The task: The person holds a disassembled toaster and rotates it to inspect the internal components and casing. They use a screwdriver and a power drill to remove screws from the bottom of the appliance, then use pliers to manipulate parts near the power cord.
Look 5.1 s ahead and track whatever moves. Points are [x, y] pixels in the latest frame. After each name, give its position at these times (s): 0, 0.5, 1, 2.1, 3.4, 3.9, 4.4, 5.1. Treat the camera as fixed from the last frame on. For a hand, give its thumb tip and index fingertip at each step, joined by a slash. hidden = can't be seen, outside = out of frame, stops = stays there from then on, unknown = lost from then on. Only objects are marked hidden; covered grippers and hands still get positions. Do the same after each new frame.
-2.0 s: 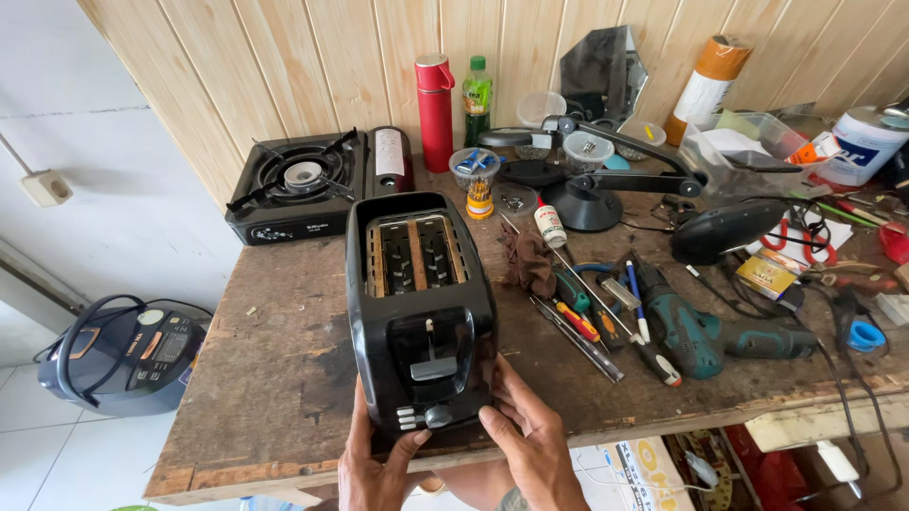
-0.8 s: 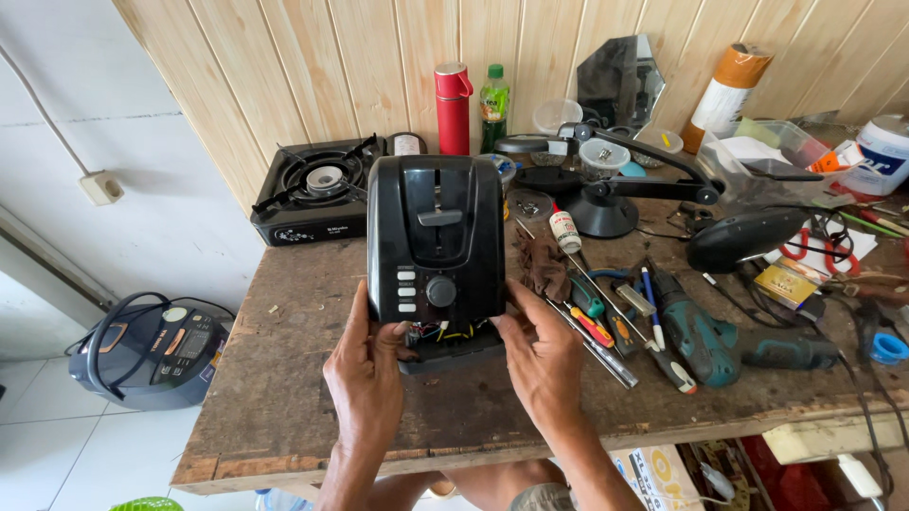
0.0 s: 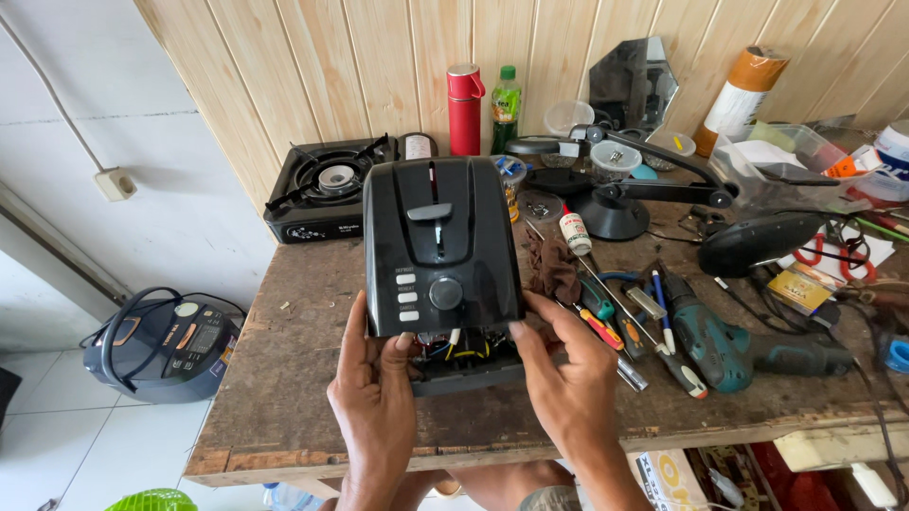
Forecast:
black and steel toaster: [443, 270] [454, 279] [454, 281] [451, 280] [453, 277] [446, 224] [444, 219] [451, 241]
left hand: [402, 339]/[359, 297] [403, 347]/[364, 303] [417, 354]/[376, 317] [416, 357]/[374, 321] [418, 350]/[377, 316] [405, 260]/[379, 249] [403, 219]/[382, 220] [407, 292]/[379, 271]
right hand: [519, 327]/[519, 295] [518, 402]/[528, 331] [514, 396]/[535, 328] [515, 397]/[534, 327] [517, 391]/[533, 332] [491, 309]/[513, 266] [499, 273]/[509, 247] [499, 336]/[515, 301]

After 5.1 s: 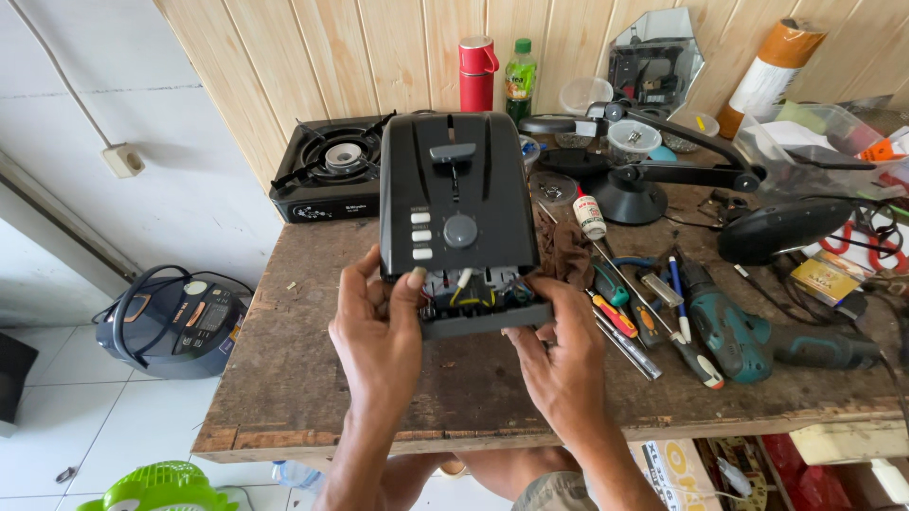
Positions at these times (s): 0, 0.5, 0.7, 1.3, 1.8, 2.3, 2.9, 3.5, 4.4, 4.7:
black and steel toaster: [460, 221] [461, 238] [463, 243] [467, 272] [464, 275] [466, 266] [498, 270] [496, 279] [479, 259] [472, 257]
left hand: [414, 275]/[385, 252] [414, 300]/[382, 270] [414, 305]/[381, 274] [421, 348]/[381, 309] [408, 367]/[377, 316] [395, 386]/[370, 332] [456, 399]/[452, 363] [457, 400]/[434, 355] [457, 401]/[426, 331] [444, 383]/[429, 313]
right hand: [509, 322]/[526, 286] [508, 335]/[524, 299] [513, 338]/[524, 304] [517, 365]/[532, 329] [515, 365]/[534, 325] [517, 359]/[531, 332] [564, 355]/[570, 318] [560, 367]/[567, 340] [532, 364]/[542, 334] [519, 365]/[531, 310]

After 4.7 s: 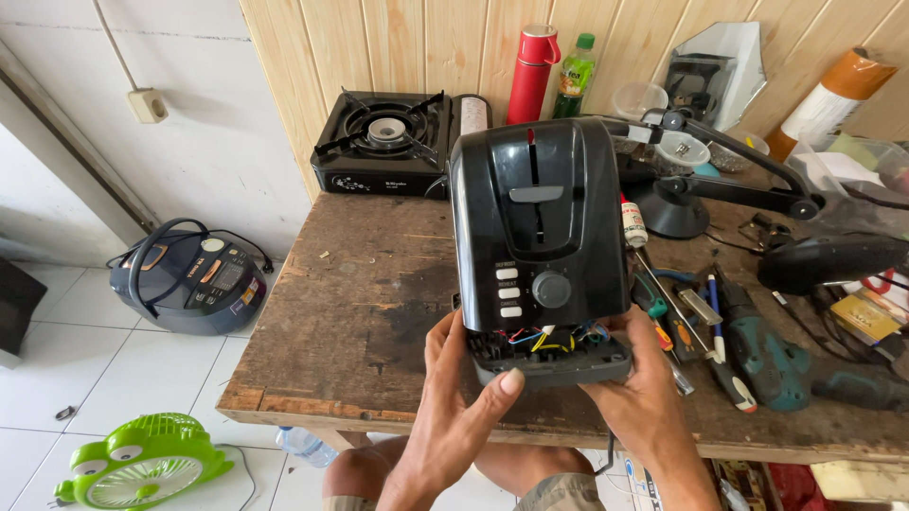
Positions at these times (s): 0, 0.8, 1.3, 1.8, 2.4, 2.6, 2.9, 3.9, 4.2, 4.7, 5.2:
black and steel toaster: [540, 250] [520, 195] [520, 190] [528, 188] [536, 216] [533, 219] [538, 221] [538, 213] [537, 208] [536, 206] [531, 194]
left hand: [516, 375]/[491, 301] [478, 258]/[457, 253] [468, 228]/[463, 237] [492, 240]/[463, 247] [510, 318]/[504, 219] [516, 292]/[544, 218] [520, 279]/[548, 217] [527, 272]/[552, 205] [533, 267]/[550, 203] [535, 271]/[548, 196] [515, 229]/[527, 158]
right hand: [568, 366]/[586, 311] [552, 295]/[582, 253] [554, 274]/[579, 239] [557, 258]/[564, 238] [543, 289]/[545, 296] [545, 295]/[543, 303] [560, 296]/[552, 316] [572, 287]/[555, 286] [571, 285]/[557, 288] [583, 276]/[565, 280] [550, 243]/[543, 252]

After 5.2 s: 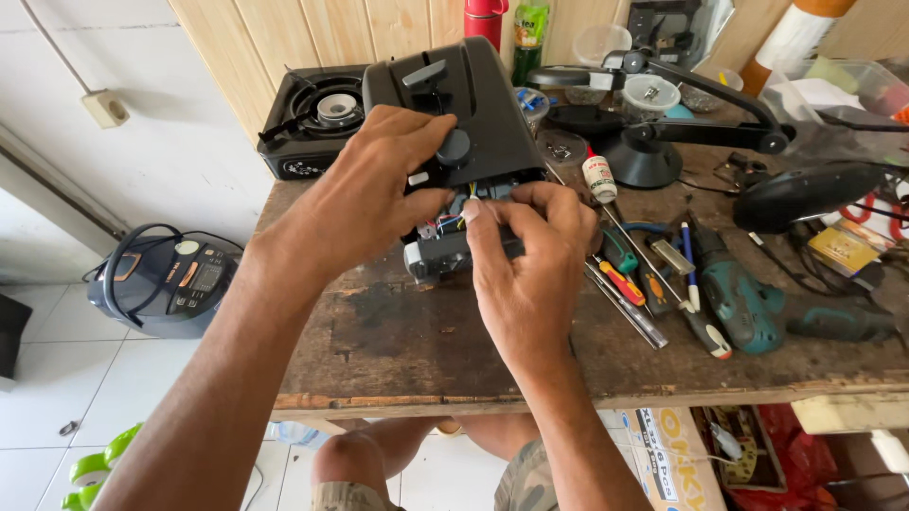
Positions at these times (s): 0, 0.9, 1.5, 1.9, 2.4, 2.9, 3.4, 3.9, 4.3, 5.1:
black and steel toaster: [454, 153] [458, 155] [468, 158] [458, 185] [432, 249] [482, 248] [471, 250] [473, 249] [469, 244] [446, 181]
left hand: [444, 194]/[449, 114] [420, 166]/[441, 97] [410, 172]/[446, 101] [381, 240]/[422, 149] [342, 353]/[284, 281] [462, 393]/[433, 356] [486, 400]/[450, 366] [480, 396]/[447, 365] [438, 388]/[417, 353] [392, 252]/[382, 226]
right hand: [476, 206]/[475, 216] [518, 240]/[519, 197] [507, 258]/[506, 219] [500, 316]/[507, 295] [500, 385]/[506, 370] [591, 378]/[593, 335] [528, 364]/[530, 346] [525, 372]/[526, 347] [551, 391]/[580, 330] [516, 277]/[544, 200]

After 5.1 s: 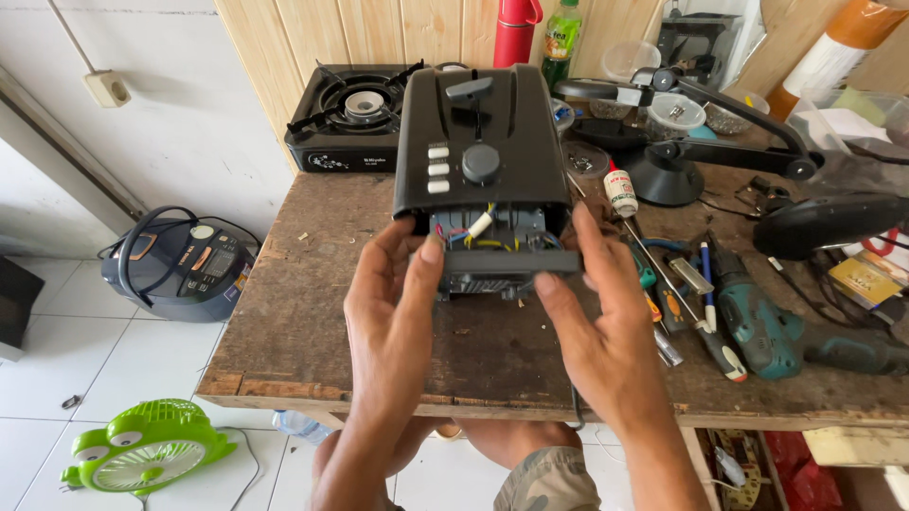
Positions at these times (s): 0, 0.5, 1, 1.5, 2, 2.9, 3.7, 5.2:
black and steel toaster: [484, 182] [474, 179] [477, 178] [480, 178] [487, 177] [483, 173] [476, 183] [455, 272]
left hand: [429, 247]/[415, 221] [408, 180]/[407, 165] [407, 165]/[422, 162] [406, 174]/[412, 156] [409, 167]/[412, 149] [394, 173]/[403, 159] [382, 198]/[391, 174] [354, 366]/[349, 299]
right hand: [547, 282]/[579, 207] [529, 235]/[552, 182] [524, 223]/[561, 166] [510, 231]/[551, 180] [509, 232]/[556, 168] [505, 237]/[546, 176] [507, 269]/[532, 217] [477, 412]/[509, 372]

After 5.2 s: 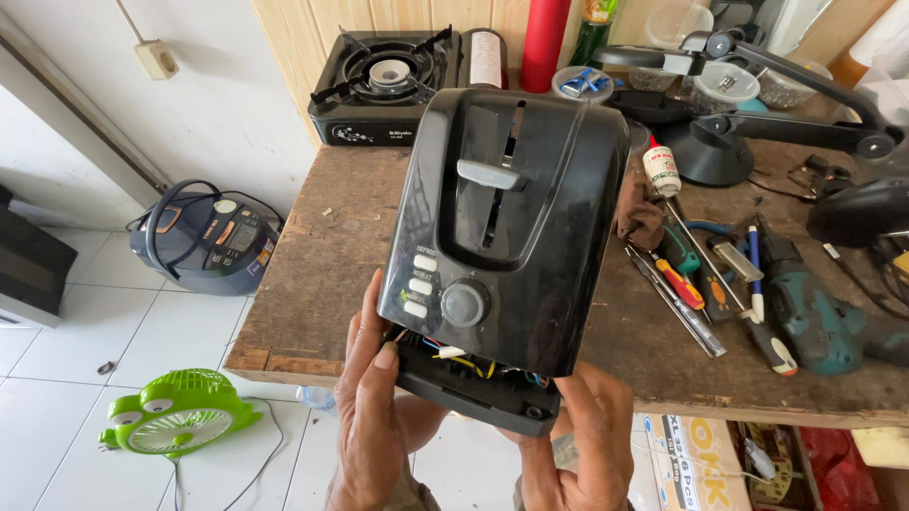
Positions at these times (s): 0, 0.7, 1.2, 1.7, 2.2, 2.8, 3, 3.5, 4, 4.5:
black and steel toaster: [497, 253] [513, 245] [503, 251] [492, 243] [475, 246] [478, 227] [478, 225] [461, 227] stops
left hand: [389, 349]/[382, 278] [425, 352]/[383, 276] [415, 353]/[382, 287] [400, 333]/[373, 278] [359, 298]/[376, 273] [327, 271]/[361, 288] [335, 289]/[361, 291] [365, 290]/[366, 296] [324, 261]/[352, 298] [386, 299]/[360, 284]
right hand: [518, 402]/[555, 361] [575, 405]/[611, 354] [570, 398]/[582, 353] [587, 295]/[568, 285] [551, 304]/[549, 278] [580, 276]/[600, 238] [588, 279]/[617, 234] [588, 288]/[613, 239] [584, 307]/[615, 253] [593, 324]/[608, 264]

